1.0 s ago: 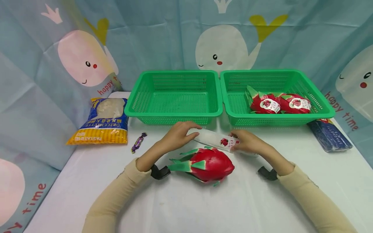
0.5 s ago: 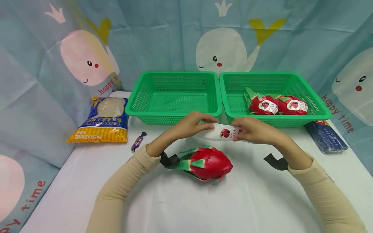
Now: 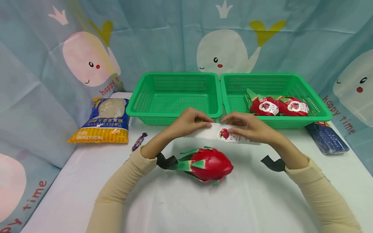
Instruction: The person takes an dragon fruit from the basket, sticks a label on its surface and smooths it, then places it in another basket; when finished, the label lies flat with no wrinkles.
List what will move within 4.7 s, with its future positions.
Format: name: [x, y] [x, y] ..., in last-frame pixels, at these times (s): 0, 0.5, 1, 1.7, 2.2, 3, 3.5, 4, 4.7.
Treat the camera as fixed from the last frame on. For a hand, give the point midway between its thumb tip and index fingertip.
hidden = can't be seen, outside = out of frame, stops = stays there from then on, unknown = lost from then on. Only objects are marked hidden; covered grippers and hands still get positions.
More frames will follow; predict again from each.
white label backing strip: [217, 133] [208, 132] [203, 141] stops
dragon fruit sticker label: [228, 134] [227, 134] [226, 131] [215, 128] [217, 158] [215, 163] [212, 166] [211, 165] [208, 163]
left hand: [209, 125] [203, 127] [198, 132] [203, 128] [204, 162] [204, 165] [206, 168] [205, 168] [173, 124]
right hand: [222, 129] [222, 131] [222, 125] [223, 122] [221, 149] [215, 150] [219, 158] [218, 165] [191, 161]

